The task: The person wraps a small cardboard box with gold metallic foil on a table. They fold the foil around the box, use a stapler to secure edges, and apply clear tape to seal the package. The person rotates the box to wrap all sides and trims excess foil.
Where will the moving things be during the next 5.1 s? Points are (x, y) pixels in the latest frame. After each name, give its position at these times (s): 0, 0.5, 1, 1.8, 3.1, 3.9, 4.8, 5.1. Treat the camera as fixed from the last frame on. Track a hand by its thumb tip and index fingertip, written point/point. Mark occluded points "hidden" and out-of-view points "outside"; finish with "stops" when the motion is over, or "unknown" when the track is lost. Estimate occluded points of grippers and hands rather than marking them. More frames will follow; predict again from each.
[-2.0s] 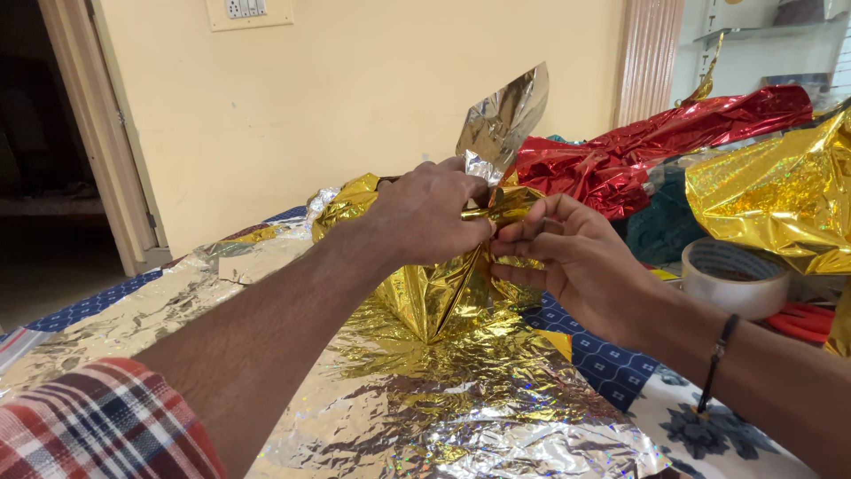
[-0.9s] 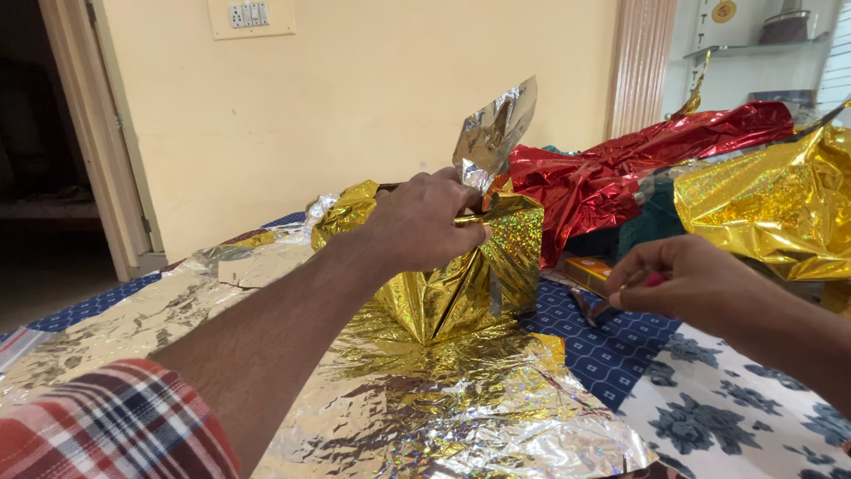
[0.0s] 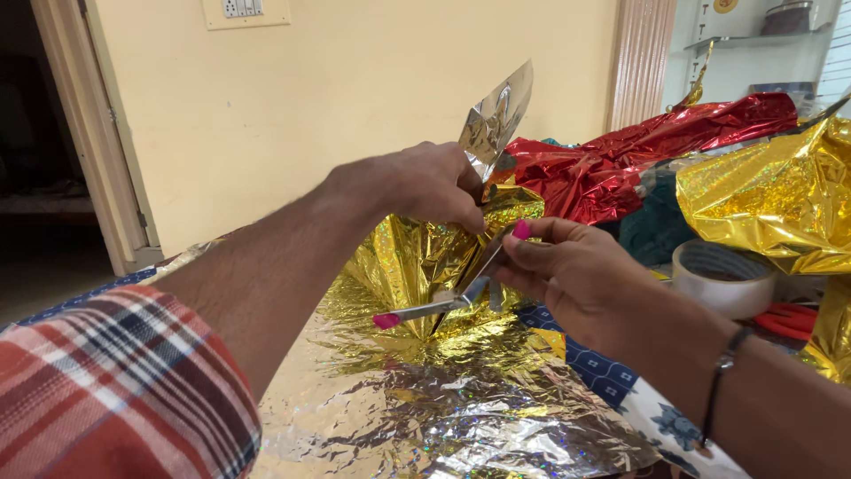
box wrapped in gold foil: (436, 257) (433, 258) (435, 257) (433, 253) (433, 251) (439, 238) (434, 245) (434, 246)
metal stapler with pink tips: (459, 295) (453, 294) (450, 294) (447, 293) (549, 302) (506, 332) (490, 335) (471, 337)
left hand: (472, 228)/(475, 209) (472, 225)/(476, 211) (471, 221)/(474, 217) (467, 218)/(461, 219) (465, 223)/(459, 205) (493, 245)/(404, 141) (449, 296)/(406, 177) (443, 299)/(407, 189)
right hand: (513, 237)/(508, 235) (491, 235)/(497, 231) (491, 237)/(506, 234) (489, 238)/(499, 243) (621, 242)/(616, 250) (570, 271)/(561, 270) (554, 278)/(545, 279) (539, 286)/(533, 286)

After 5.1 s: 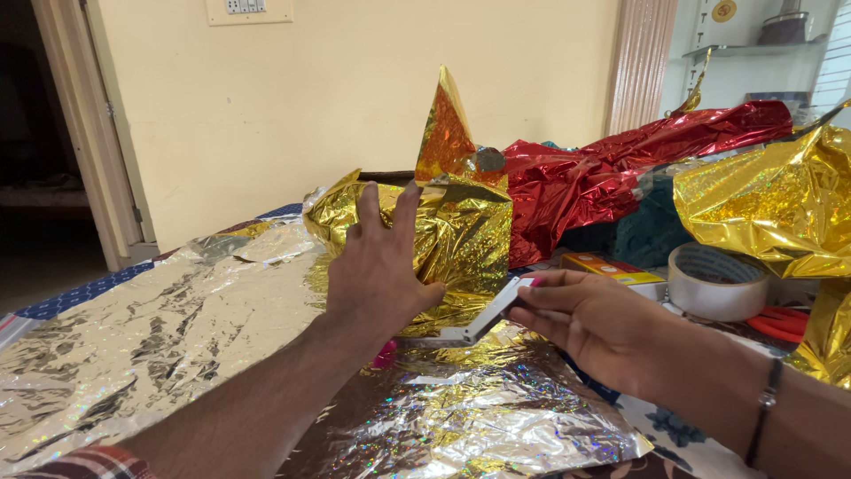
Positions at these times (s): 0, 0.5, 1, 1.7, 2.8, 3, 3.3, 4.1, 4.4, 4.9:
metal stapler with pink tips: (468, 334) (422, 314) (425, 313) (431, 305) (435, 303) hidden hidden hidden (432, 301) (429, 298)
left hand: (441, 295)/(407, 185) (431, 284)/(405, 200) stops
right hand: (536, 285)/(530, 284) (460, 299)/(474, 299) (451, 309)/(477, 308) (446, 304)/(472, 301) (451, 302)/(518, 224) (451, 302)/(525, 223) (454, 302)/(496, 257) (442, 295)/(502, 248) (443, 297)/(504, 250) (472, 290)/(505, 251)

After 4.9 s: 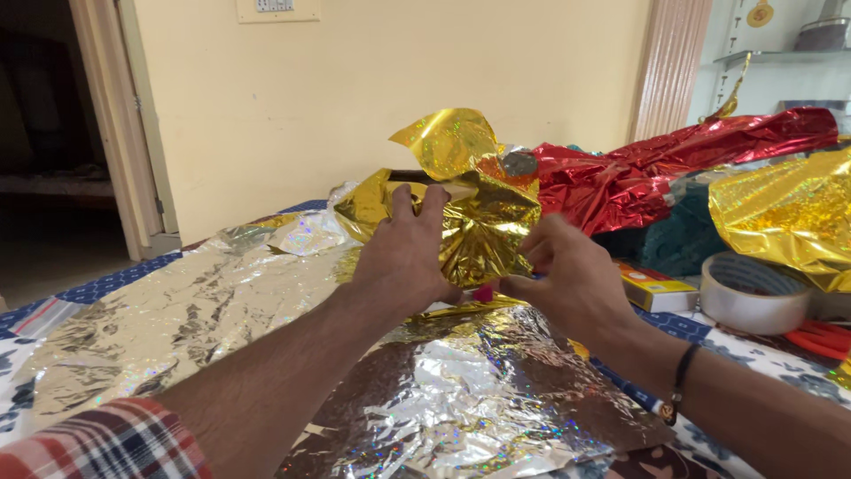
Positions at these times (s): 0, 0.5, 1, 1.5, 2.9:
box wrapped in gold foil: (455, 232) (454, 234) (454, 244) (456, 241) (432, 229)
metal stapler with pink tips: (463, 295) (457, 313) (542, 307) (608, 299) (624, 309)
left hand: (464, 303)/(434, 197) (458, 315)/(436, 193) (440, 213)/(399, 160) (384, 181)/(364, 213) (340, 180)/(346, 184)
right hand: (502, 290)/(535, 252) (487, 313)/(494, 308) (619, 277)/(610, 278) (694, 303)/(690, 302) (409, 237)/(393, 244)

